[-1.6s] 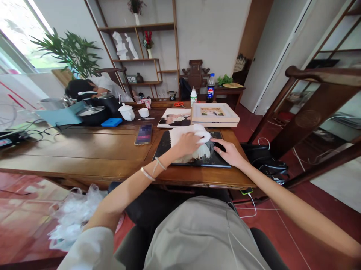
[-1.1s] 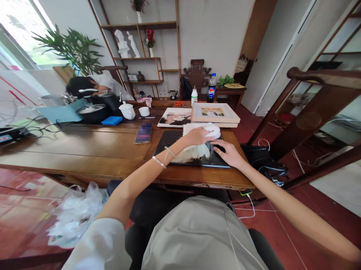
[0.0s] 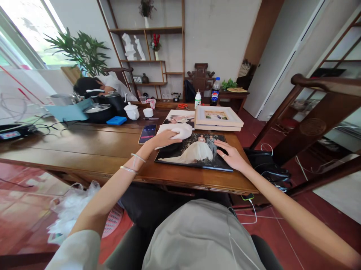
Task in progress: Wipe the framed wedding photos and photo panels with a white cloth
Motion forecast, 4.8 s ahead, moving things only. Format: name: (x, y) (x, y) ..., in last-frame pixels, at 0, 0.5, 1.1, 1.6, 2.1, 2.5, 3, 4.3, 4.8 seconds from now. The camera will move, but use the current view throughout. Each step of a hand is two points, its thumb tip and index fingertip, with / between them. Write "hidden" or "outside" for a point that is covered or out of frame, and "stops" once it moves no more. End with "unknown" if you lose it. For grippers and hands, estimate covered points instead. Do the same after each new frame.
white cloth: (175, 132) (176, 156) (177, 133) (178, 159) (186, 135) (193, 164) (199, 139) (213, 136) (177, 134)
left hand: (182, 141)/(176, 141) (175, 170)/(176, 173) (184, 140)/(180, 141) (178, 175)/(183, 176) (194, 143)/(193, 141) (198, 182)/(201, 179) (208, 149)/(209, 145) (220, 145)/(219, 143) (183, 143)/(181, 143)

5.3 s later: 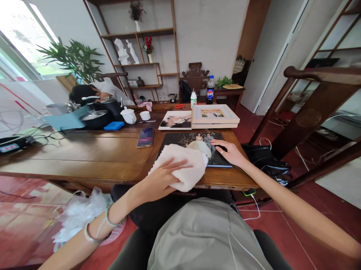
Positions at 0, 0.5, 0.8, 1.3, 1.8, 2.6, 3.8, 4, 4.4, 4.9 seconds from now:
white cloth: (180, 165) (188, 143) (201, 140) (199, 164) (156, 153) (150, 151) (148, 150) (149, 150) (152, 150) (158, 155)
dark wedding photo panel with white back and stand: (194, 149) (194, 149) (194, 149) (194, 149) (194, 149) (194, 150) (249, 106) (239, 138) (212, 147) (204, 148)
left hand: (176, 185)/(183, 188) (193, 153)/(198, 149) (213, 149)/(215, 143) (204, 183)/(210, 180) (167, 163)/(168, 162) (152, 152)/(153, 154) (150, 152)/(153, 154) (151, 152)/(153, 152) (159, 156)/(160, 157) (173, 173)/(171, 166)
right hand: (216, 148)/(209, 146) (216, 147)/(210, 144) (219, 146)/(216, 135) (228, 133)/(226, 128) (207, 151)/(204, 139) (170, 163)/(164, 154) (271, 127)/(306, 111) (258, 137)/(271, 127) (238, 148)/(239, 141) (225, 152)/(231, 145)

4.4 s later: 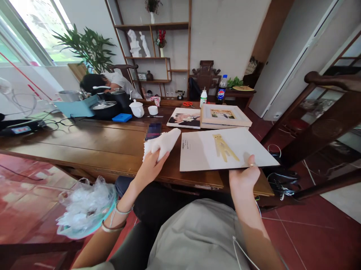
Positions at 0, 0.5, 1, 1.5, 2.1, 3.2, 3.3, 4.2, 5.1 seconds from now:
white cloth: (161, 146) (167, 152) (165, 151) (163, 148) (182, 128) (183, 134) (182, 130) (183, 132) (184, 132)
dark wedding photo panel with white back and stand: (223, 149) (214, 149) (213, 149) (209, 149) stops
left hand: (168, 153)/(168, 154) (181, 171)/(179, 163) (176, 165)/(178, 162) (173, 161)/(176, 157) (174, 141)/(184, 134) (187, 143)/(193, 140) (186, 138)/(191, 135) (190, 142)/(191, 138) (192, 140)/(193, 137)
right hand: (252, 152)/(252, 146) (237, 155)/(243, 149) (245, 163)/(249, 161) (238, 166)/(249, 168) (228, 145)/(227, 138) (224, 147)/(222, 140) stops

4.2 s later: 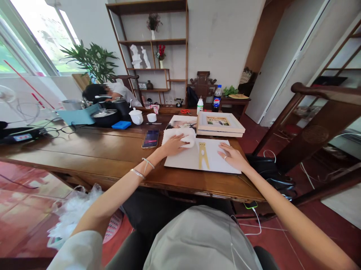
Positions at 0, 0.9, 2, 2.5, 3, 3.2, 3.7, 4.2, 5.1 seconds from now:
white cloth: (179, 139) (180, 139) (196, 156) (193, 141) (211, 141) (206, 141) (212, 141) (213, 167) (206, 156)
left hand: (186, 148)/(187, 144) (187, 146)/(189, 143) (205, 172)/(208, 169) (203, 147)/(200, 148) (223, 148)/(222, 145) (215, 148)/(213, 144) (225, 148)/(219, 147) (225, 185)/(223, 180) (214, 170)/(214, 166)
right hand: (219, 153)/(217, 146) (219, 153)/(217, 146) (219, 153)/(216, 147) (219, 153)/(217, 147) (222, 153)/(217, 148) (222, 154)/(218, 149) (222, 155)/(218, 151) (225, 155)/(218, 147) (226, 156)/(218, 148)

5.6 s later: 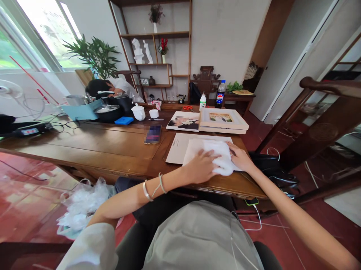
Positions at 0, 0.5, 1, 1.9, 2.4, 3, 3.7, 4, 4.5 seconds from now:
white cloth: (209, 156) (194, 140) (183, 156) (178, 145) (184, 137) (182, 157) (182, 152) (182, 147) (198, 134)
left hand: (217, 173)/(216, 169) (200, 149)/(202, 146) (184, 174)/(188, 173) (179, 156)/(185, 156) (189, 147)/(189, 144) (182, 173)/(186, 172) (184, 166)/(189, 167) (184, 158)/(185, 156) (197, 138)/(199, 137)

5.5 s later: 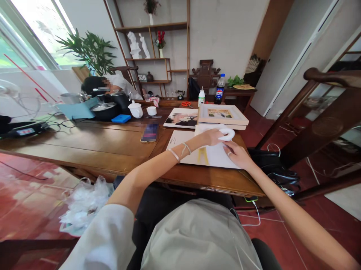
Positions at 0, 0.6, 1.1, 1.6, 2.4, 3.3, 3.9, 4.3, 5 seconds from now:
white cloth: (215, 134) (212, 142) (208, 169) (192, 144) (191, 137) (181, 144) (183, 135) (180, 151) (183, 136)
left hand: (223, 140)/(225, 140) (221, 154)/(224, 149) (215, 187)/(220, 185) (198, 157)/(202, 154) (196, 149)/(199, 146) (185, 159)/(189, 157) (188, 144)/(185, 144) (182, 167)/(183, 167) (188, 145)/(189, 143)
right hand: (225, 148)/(219, 141) (230, 147)/(225, 136) (222, 149)/(219, 142) stops

